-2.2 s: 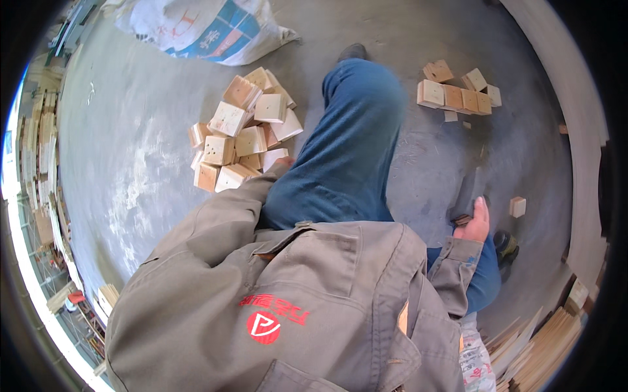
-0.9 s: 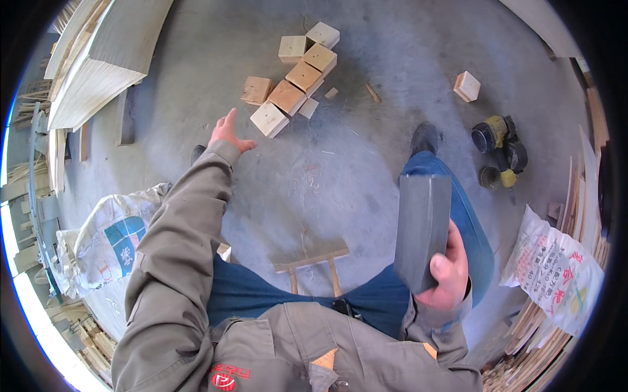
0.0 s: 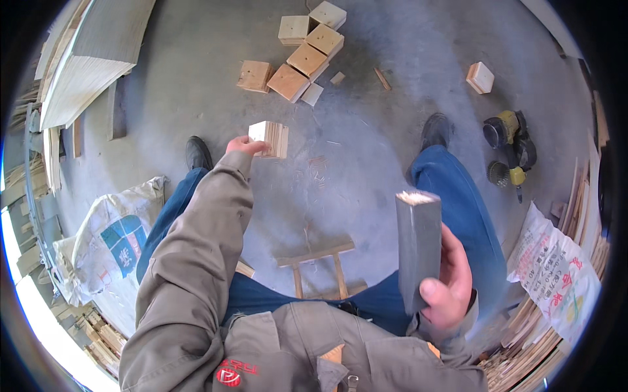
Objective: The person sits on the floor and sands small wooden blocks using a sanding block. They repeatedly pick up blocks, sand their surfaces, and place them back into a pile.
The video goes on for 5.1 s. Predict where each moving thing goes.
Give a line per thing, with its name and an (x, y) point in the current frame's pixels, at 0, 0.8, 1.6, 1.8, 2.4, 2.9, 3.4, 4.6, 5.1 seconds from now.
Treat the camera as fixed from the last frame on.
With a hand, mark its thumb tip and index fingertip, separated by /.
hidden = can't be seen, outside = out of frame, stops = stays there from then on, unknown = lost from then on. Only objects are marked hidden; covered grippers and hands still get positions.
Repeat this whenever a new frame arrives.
pale layered wooden block: (269, 139) (289, 257) (285, 233) (272, 223) (276, 226) (280, 228) (268, 216) (269, 215) (281, 226)
dark gray sanding block: (419, 250) (333, 243) (322, 232) (318, 244) (316, 247) (326, 231) (324, 241) (315, 246) (340, 222)
left hand: (266, 146)/(260, 144) (279, 266)/(275, 231) (275, 242)/(269, 214) (262, 232)/(258, 210) (265, 236)/(263, 211) (275, 239)/(263, 209) (269, 229)/(252, 203) (267, 227)/(253, 203) (276, 238)/(264, 208)
right hand: (429, 283)/(434, 225) (331, 264)/(353, 221) (324, 256)/(331, 228) (327, 269)/(324, 246) (329, 270)/(323, 251) (329, 257)/(338, 227) (329, 264)/(337, 237) (321, 269)/(324, 246) (330, 249)/(344, 222)

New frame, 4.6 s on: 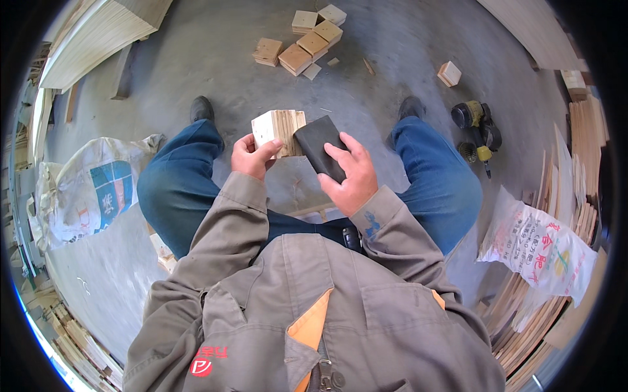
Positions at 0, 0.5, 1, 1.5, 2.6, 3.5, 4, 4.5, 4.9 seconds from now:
pale layered wooden block: (280, 133) (291, 139) (287, 135) (293, 138) (279, 135) (299, 141) (288, 139) (291, 140) (285, 135)
dark gray sanding block: (322, 148) (343, 124) (326, 131) (334, 115) (318, 123) (332, 97) (332, 128) (330, 128) (352, 132)
left hand: (278, 141)/(262, 134) (287, 147)/(273, 135) (284, 145)/(271, 136) (296, 149)/(287, 135) (284, 146)/(272, 135) (294, 153)/(285, 131) (296, 155)/(266, 129) (297, 155)/(270, 131) (287, 147)/(266, 129)
right hand: (324, 176)/(330, 144) (333, 153)/(347, 123) (324, 159)/(335, 128) (321, 141)/(334, 109) (311, 150)/(316, 117) (330, 121)/(340, 90) (338, 155)/(337, 125) (333, 157)/(336, 127) (351, 151)/(361, 123)

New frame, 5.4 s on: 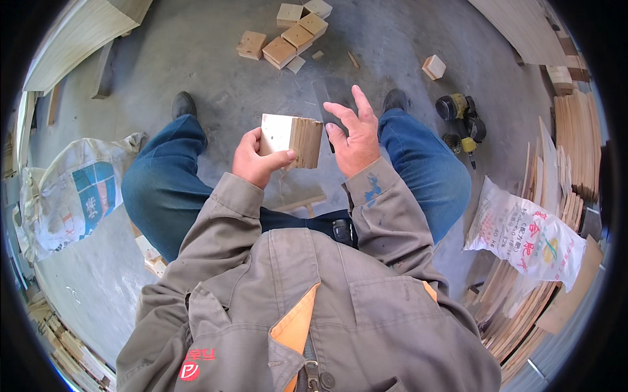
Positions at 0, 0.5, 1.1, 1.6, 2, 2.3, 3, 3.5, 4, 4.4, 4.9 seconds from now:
pale layered wooden block: (291, 141) (290, 144) (288, 143) (288, 144) (289, 145) (288, 145) (272, 133) (278, 132) (277, 133) (284, 128) (279, 121)
dark gray sanding block: (335, 110) (326, 108) (326, 111) (327, 113) (326, 115) (327, 114) (347, 120) (331, 117) (319, 117) (325, 115) (333, 113)
left hand: (290, 153)/(273, 128) (295, 160)/(270, 130) (294, 159)/(269, 131) (294, 159)/(266, 132) (295, 158)/(269, 135) (295, 160)/(263, 135) (270, 142)/(254, 129) (267, 137)/(264, 130) (255, 126)/(257, 115) (257, 122)/(278, 113) (248, 119)/(274, 111)
right hand: (331, 128)/(327, 110) (323, 135)/(320, 124) (322, 135)/(322, 127) (321, 135)/(321, 128) (324, 138)/(322, 132) (325, 141)/(322, 134) (342, 137)/(342, 130) (333, 123)/(347, 104) (323, 118)/(327, 101) unknown

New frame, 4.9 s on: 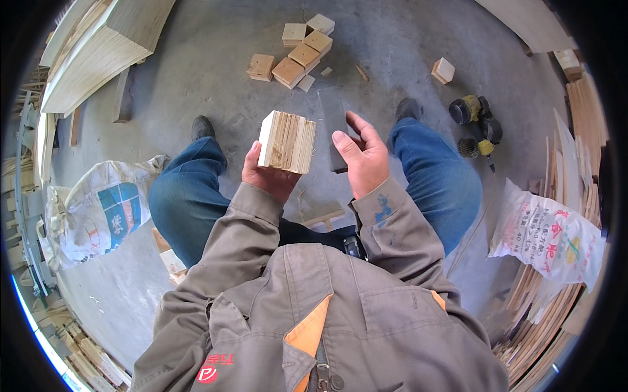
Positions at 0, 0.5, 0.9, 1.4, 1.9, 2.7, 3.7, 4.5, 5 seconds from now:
pale layered wooden block: (286, 142) (298, 156) (298, 157) (290, 145) (283, 140) (266, 140) (282, 145) (272, 141) (271, 135)
dark gray sanding block: (335, 131) (341, 131) (343, 131) (338, 121) (304, 126) (283, 148) (304, 132) (300, 145) (284, 161)
left hand: (255, 143)/(282, 133) (272, 147)/(294, 139) (277, 148)/(292, 143) (272, 143)/(286, 141) (270, 138)/(291, 131) (254, 141)/(278, 130) (263, 144)/(288, 133) (253, 143)/(278, 131) (253, 143)/(279, 133)
right hand: (336, 134)/(344, 116) (324, 143)/(354, 109) (328, 144)/(351, 113) (333, 136)/(351, 108) (304, 144)/(309, 109) (287, 161)/(286, 127) (301, 148)/(301, 115) (301, 163)/(299, 131) (290, 186)/(284, 155)

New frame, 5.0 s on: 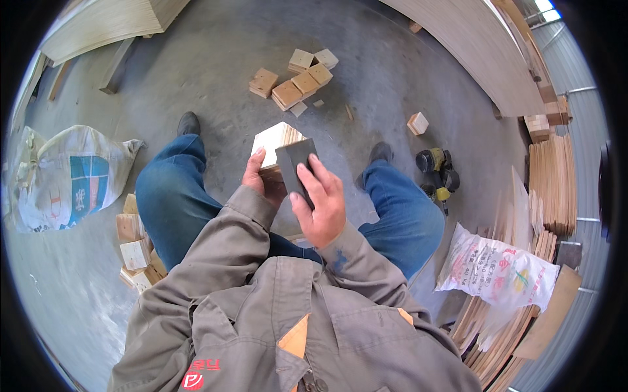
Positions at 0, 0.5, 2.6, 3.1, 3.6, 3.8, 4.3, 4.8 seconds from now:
pale layered wooden block: (277, 147) (290, 157) (285, 161) (287, 160) (276, 152) (281, 153) (275, 152) (291, 159)
dark gray sanding block: (299, 171) (339, 145) (317, 161) (325, 157) (315, 175) (316, 164) (316, 174) (322, 152)
left hand: (261, 150)/(281, 147) (275, 154)/(288, 150) (274, 160)/(281, 155) (272, 157)/(283, 153) (265, 154)/(270, 149) (269, 156)/(275, 149) (265, 153)/(268, 148) (277, 165)/(287, 153)
right hand: (298, 195)/(303, 166) (333, 160)/(347, 136) (319, 161)/(323, 147) (326, 161)/(333, 145) (321, 176)/(325, 161) (323, 162)/(327, 149) (322, 175)/(325, 159) (331, 151)/(336, 139)

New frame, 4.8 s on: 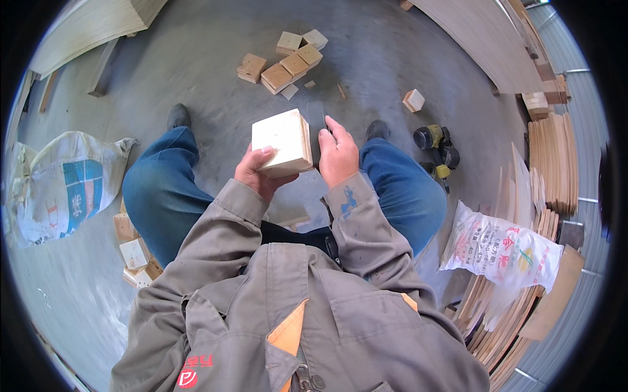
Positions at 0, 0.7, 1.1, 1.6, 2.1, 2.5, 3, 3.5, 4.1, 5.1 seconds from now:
pale layered wooden block: (283, 142) (294, 151) (301, 154) (305, 150) (306, 142) (297, 140) (281, 137) (275, 132) (273, 130) (290, 135)
dark gray sanding block: (315, 132) (328, 137) (335, 144) (335, 156) (334, 161) (330, 138) (335, 137) (329, 140) stops
left hand: (267, 149)/(279, 136) (289, 160)/(273, 125) (301, 173)/(269, 124) (273, 143)/(276, 129) (286, 157)/(284, 132) (289, 162)/(283, 124) (263, 162)/(277, 124) (258, 143)/(268, 126) (251, 136)/(264, 126) (269, 144)/(268, 115)
right hand: (324, 132)/(329, 119) (333, 138)/(334, 124) (351, 141)/(341, 130) (348, 141)/(335, 130) (345, 141)/(329, 133) (347, 139)/(338, 125) (355, 140)/(345, 126) (347, 139)/(338, 127) (339, 140)/(333, 124) (339, 142)/(336, 125)

